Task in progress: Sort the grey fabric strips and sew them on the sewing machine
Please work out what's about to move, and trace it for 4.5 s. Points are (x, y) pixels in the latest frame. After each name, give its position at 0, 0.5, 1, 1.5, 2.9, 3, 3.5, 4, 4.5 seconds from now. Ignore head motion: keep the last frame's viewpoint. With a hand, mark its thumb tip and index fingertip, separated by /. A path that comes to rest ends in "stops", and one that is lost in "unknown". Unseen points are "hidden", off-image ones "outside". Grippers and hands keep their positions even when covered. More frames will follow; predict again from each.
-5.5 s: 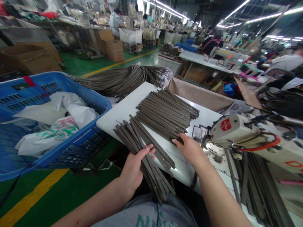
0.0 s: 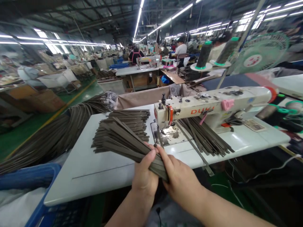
bundle of grey fabric strips: (137, 149) (199, 172) (202, 151) (193, 132) (193, 131) (196, 133) (200, 136) stops
left hand: (154, 152)/(147, 146) (206, 163)/(205, 161) (203, 131)/(196, 132) (194, 130)/(185, 125) (190, 136)/(187, 132) (189, 136)/(187, 131) (175, 152)/(176, 153) (134, 163)/(137, 163) (116, 171)/(121, 161)
right hand: (168, 174)/(158, 145) (231, 209)/(218, 166) (216, 174)/(211, 141) (195, 139)/(198, 127) (190, 152)/(194, 138) (189, 150)/(190, 138) (187, 147)/(186, 141) (135, 146)/(129, 136) (130, 146)/(122, 142)

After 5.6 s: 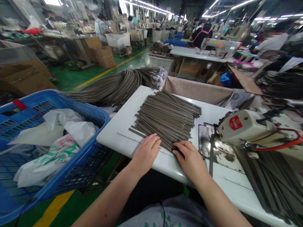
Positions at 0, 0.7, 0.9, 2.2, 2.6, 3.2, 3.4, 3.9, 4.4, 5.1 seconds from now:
small stack of grey fabric strips: (154, 140) (152, 147) (154, 154) (155, 155) (155, 153) stops
left hand: (160, 147)/(162, 140) (160, 155)/(163, 152) (158, 156)/(161, 152) (159, 154)/(162, 150) (159, 153)/(164, 147) (167, 170)/(163, 148) (167, 164)/(164, 143) (168, 160)/(162, 147) (166, 152)/(164, 142) (166, 152)/(167, 141)
right hand: (175, 149)/(173, 144) (176, 155)/(173, 153) (176, 153)/(174, 150) (180, 152)/(177, 147) (182, 150)/(178, 148) (182, 153)/(177, 149) (181, 154)/(175, 151) (184, 149)/(181, 146) (185, 150)/(180, 145) (183, 155)/(177, 153)

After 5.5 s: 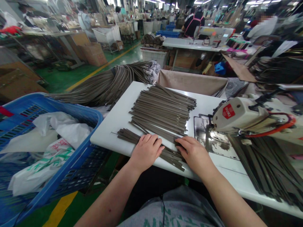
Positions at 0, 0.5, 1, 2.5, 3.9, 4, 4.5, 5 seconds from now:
left hand: (162, 147)/(160, 143) (162, 145)/(161, 139) (162, 144)/(160, 139) (159, 144)/(156, 143) (161, 142)/(159, 140) (161, 142)/(160, 139) (162, 142)/(161, 138) (163, 142)/(162, 128)
right hand: (179, 145)/(174, 141) (180, 142)/(176, 137) (176, 133)/(173, 125) (177, 138)/(173, 135) (176, 135)/(173, 132) (177, 135)/(174, 132) (176, 134)/(174, 131) (175, 136)/(172, 134)

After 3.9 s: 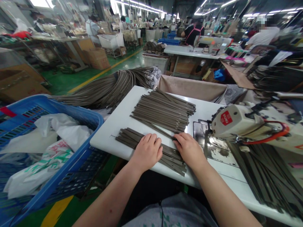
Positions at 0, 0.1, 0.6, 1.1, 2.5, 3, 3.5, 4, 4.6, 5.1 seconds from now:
left hand: (160, 147)/(159, 145) (160, 147)/(159, 144) (161, 147)/(160, 142) (162, 147)/(161, 133) (161, 146)/(160, 143) (161, 145)/(160, 138) (161, 146)/(159, 143) (161, 146)/(161, 131) (164, 146)/(163, 137) (164, 144)/(163, 138)
right hand: (175, 140)/(172, 137) (176, 140)/(173, 137) (176, 139)/(174, 136) (174, 141)/(171, 139) (174, 138)/(170, 135) (175, 140)/(169, 135) (174, 136)/(171, 130) (175, 140)/(170, 139) (174, 139)/(170, 134) (174, 135)/(170, 134)

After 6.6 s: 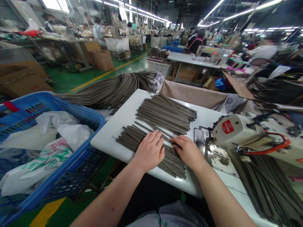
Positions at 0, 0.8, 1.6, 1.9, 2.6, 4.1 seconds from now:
left hand: (163, 148)/(164, 140) (163, 147)/(162, 144) (164, 147)/(162, 141) (164, 146)/(164, 136) (163, 146)/(160, 147) (163, 146)/(163, 141)
right hand: (175, 144)/(169, 141) (177, 137)/(174, 136) (176, 142)/(171, 140) (173, 145)/(169, 146) (177, 137)/(174, 134) (176, 142)/(173, 142)

